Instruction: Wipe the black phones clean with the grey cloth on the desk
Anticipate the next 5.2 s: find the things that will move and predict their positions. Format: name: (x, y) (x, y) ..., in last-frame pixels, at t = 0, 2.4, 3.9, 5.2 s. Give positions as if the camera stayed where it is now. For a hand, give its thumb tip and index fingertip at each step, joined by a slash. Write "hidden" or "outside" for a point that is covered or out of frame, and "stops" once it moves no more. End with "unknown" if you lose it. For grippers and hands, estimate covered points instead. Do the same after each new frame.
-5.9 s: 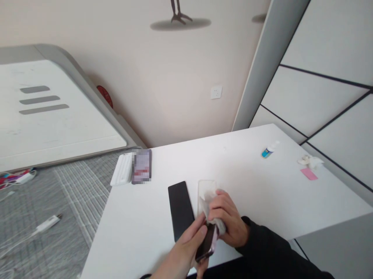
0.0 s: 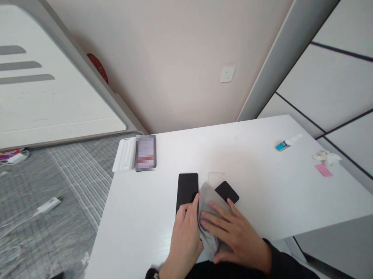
grey cloth: (211, 217) (213, 203) (215, 218) (219, 204)
smaller black phone: (217, 206) (201, 211) (215, 207) hidden
left hand: (198, 224)/(197, 194) (202, 217)/(189, 188) (193, 224)/(191, 192) (200, 222)/(194, 189)
right hand: (216, 253)/(206, 213) (210, 217)/(210, 199) (205, 269)/(197, 219) (207, 232)/(203, 211)

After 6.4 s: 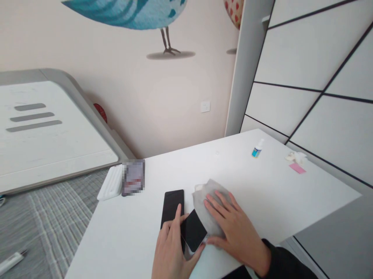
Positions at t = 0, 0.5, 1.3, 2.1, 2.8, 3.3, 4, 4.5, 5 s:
grey cloth: (212, 206) (206, 222) (207, 217) (221, 212) (218, 204) (204, 221) (205, 222) (205, 224) (214, 217)
smaller black phone: (202, 220) (203, 219) (197, 230) (203, 222) (201, 220) (204, 219) (204, 219) (204, 220) (199, 225)
left hand: (194, 240)/(178, 207) (189, 246)/(177, 206) (191, 250)/(178, 207) (192, 243)/(178, 206) (192, 244)/(177, 206) (187, 250)/(176, 206) (189, 242)/(175, 210) stops
right hand: (197, 250)/(196, 211) outside/(188, 223) (202, 265)/(194, 220) (200, 259)/(198, 216) (195, 246)/(194, 211) (190, 266)/(189, 218) (188, 262)/(187, 216) (201, 257)/(192, 226) (197, 251)/(192, 222)

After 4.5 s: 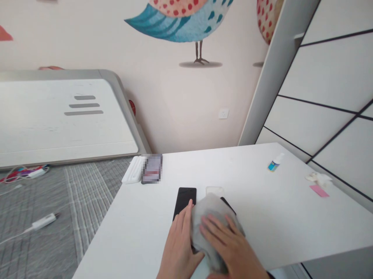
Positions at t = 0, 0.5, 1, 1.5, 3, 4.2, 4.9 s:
grey cloth: (216, 225) (225, 221) (217, 221) (226, 215) (214, 221) (218, 225) (213, 225)
smaller black phone: (214, 220) (210, 225) (203, 228) (211, 219) stops
right hand: (208, 255)/(203, 223) (205, 248)/(203, 220) (203, 242)/(203, 214) (203, 244)/(205, 214) (198, 261)/(199, 221) outside/(206, 224) (206, 259)/(200, 225)

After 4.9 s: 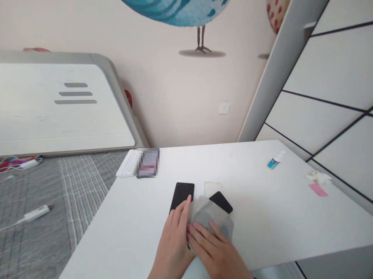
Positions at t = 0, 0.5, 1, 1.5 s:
grey cloth: (210, 221) (212, 219) (226, 203) (227, 208)
right hand: (201, 255)/(196, 222) (200, 250)/(197, 214) (205, 240)/(206, 206) (227, 235)/(225, 206)

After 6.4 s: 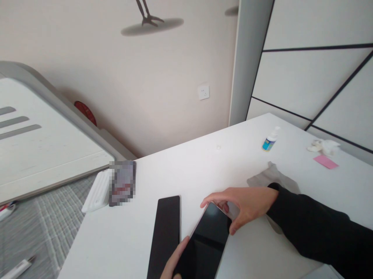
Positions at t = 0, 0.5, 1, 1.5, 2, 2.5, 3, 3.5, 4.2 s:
grey cloth: (273, 184) (273, 184) (273, 184) (256, 222) (237, 263) outside (241, 205) (202, 228) (204, 222)
smaller black phone: (205, 244) (202, 242) (200, 239) (198, 237) (198, 237) (198, 237) (202, 238) (201, 239) (200, 236)
right hand: (229, 240)/(201, 208) (221, 209)/(202, 185) (295, 191)/(299, 182) (278, 245)/(281, 241) outside outside (229, 225)/(219, 214) (200, 236)/(194, 240) (201, 251)/(193, 248)

